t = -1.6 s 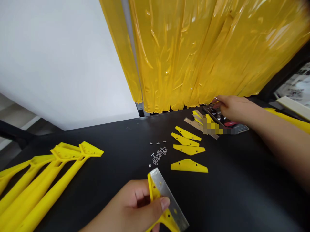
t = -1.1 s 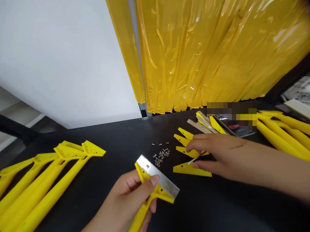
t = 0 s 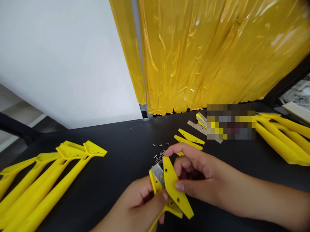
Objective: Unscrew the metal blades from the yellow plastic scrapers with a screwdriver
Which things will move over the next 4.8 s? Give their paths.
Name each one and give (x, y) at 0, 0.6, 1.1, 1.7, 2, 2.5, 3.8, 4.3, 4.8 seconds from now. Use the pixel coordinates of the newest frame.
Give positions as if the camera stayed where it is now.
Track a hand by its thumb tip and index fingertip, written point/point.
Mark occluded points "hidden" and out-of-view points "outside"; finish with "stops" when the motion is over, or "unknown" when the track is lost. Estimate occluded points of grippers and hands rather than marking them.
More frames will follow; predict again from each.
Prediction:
yellow scraper handle with metal blade: (161, 206) (160, 211) (156, 193) (156, 196) (157, 209) (158, 202) (161, 190) (154, 199) (136, 182)
yellow plastic cover plate: (176, 188) (174, 191) (169, 188) (170, 186) (171, 184) (168, 187) (164, 176) (157, 178) (139, 162)
small screwdriver with dark red handle: (194, 173) (194, 174) (188, 176) (188, 175) (188, 173) (186, 176) (194, 176) (191, 168) (185, 163)
left hand: (175, 185)/(170, 202) (175, 190)/(168, 207) (172, 196)/(165, 208) (171, 185)/(169, 199) (169, 184)/(171, 197) (174, 193)/(170, 199) (149, 192)/(161, 154) (161, 176)/(167, 199) (146, 160)/(150, 176)
right hand: (172, 186)/(165, 161) (171, 202)/(179, 194) (169, 188)/(180, 192) (167, 186)/(175, 191) (167, 184)/(175, 189) (165, 193)/(177, 189) (166, 192)/(178, 189) (168, 179)/(174, 183) (186, 157)/(170, 154)

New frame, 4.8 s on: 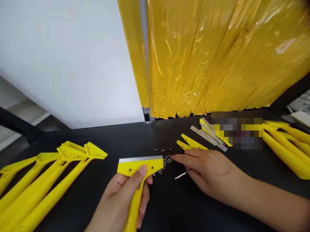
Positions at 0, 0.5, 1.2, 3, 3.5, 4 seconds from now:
yellow scraper handle with metal blade: (138, 190) (138, 193) (148, 211) hidden hidden hidden
yellow plastic cover plate: (140, 168) (143, 169) (152, 185) hidden hidden hidden
small screwdriver with dark red handle: (188, 171) (186, 173) (198, 174) (190, 144) (189, 143) (192, 148)
left hand: (148, 167)/(152, 184) (149, 165)/(153, 185) (156, 180)/(162, 202) unknown
right hand: (189, 165)/(172, 160) (184, 167)/(180, 171) (178, 182)/(177, 185) (188, 145)/(183, 147) (187, 143)/(183, 146) (189, 147)/(185, 149)

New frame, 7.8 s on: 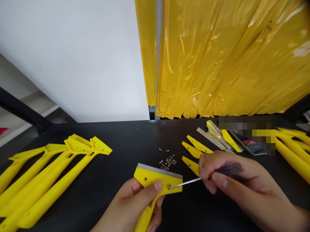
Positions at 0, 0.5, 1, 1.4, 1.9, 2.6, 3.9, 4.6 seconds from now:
yellow scraper handle with metal blade: hidden hidden hidden (149, 186) (146, 181) stops
yellow plastic cover plate: hidden hidden hidden (152, 175) (150, 169) (150, 169) stops
small screwdriver with dark red handle: (210, 176) (206, 169) (198, 197) (195, 188) (193, 186) (191, 186) (189, 182) (189, 179)
small silver screw: (169, 187) (170, 187) (164, 182) (162, 180) (160, 175) (159, 175) (158, 171) (158, 171)
right hand: (209, 174)/(204, 179) (205, 164)/(201, 170) (216, 212)/(200, 207) (196, 193)/(199, 197) (195, 186)/(200, 193) (197, 189)/(196, 192) (197, 183)/(195, 192) (197, 180)/(194, 188)

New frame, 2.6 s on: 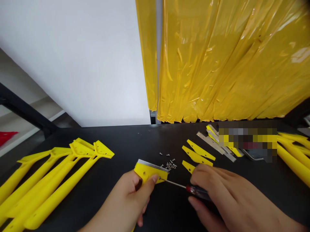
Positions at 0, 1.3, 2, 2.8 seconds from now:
small screwdriver with dark red handle: (190, 189) (189, 186) (188, 183) (190, 183)
right hand: (195, 192)/(195, 195) (196, 186)/(194, 196) (196, 184)/(194, 192) (193, 184)/(200, 197)

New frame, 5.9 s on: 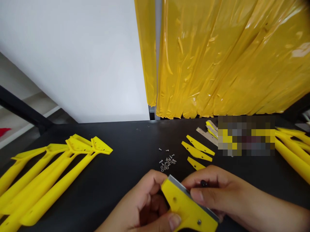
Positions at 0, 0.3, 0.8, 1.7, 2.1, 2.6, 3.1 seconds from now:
yellow scraper handle with metal blade: (183, 222) (180, 218) (178, 214) (148, 183) (142, 172) stops
yellow plastic cover plate: (187, 208) (186, 205) (185, 201) (160, 163) (151, 150) (152, 152) (152, 153)
small screwdriver with dark red handle: (203, 184) (200, 186) (199, 182) (212, 162) (208, 173) (197, 164) (203, 164)
small silver screw: (199, 222) (197, 218) (196, 213) (169, 167) (159, 153) (161, 155) (161, 155)
left hand: (180, 217)/(178, 194) (181, 213)/(179, 183) (180, 211)/(178, 194) (156, 162)/(155, 172) (145, 155)/(145, 157) (147, 156)/(146, 157) (146, 154)/(146, 158)
right hand: (188, 195)/(172, 200) (187, 199)/(171, 198) (185, 193)/(174, 194) (201, 163)/(196, 169) (198, 174)/(202, 178) (194, 166)/(194, 168) (199, 165)/(199, 167)

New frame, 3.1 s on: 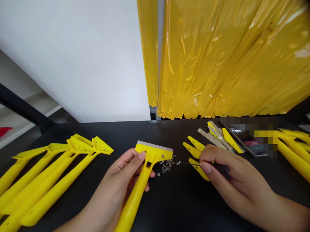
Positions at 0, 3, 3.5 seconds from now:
small screwdriver with dark red handle: (206, 166) (209, 173) (208, 171)
small silver screw: (179, 162) (172, 195) (172, 199)
small metal washer: (177, 164) (182, 167) (182, 167)
right hand: (201, 166)/(201, 169) (212, 158)/(208, 175) (209, 155)/(206, 172)

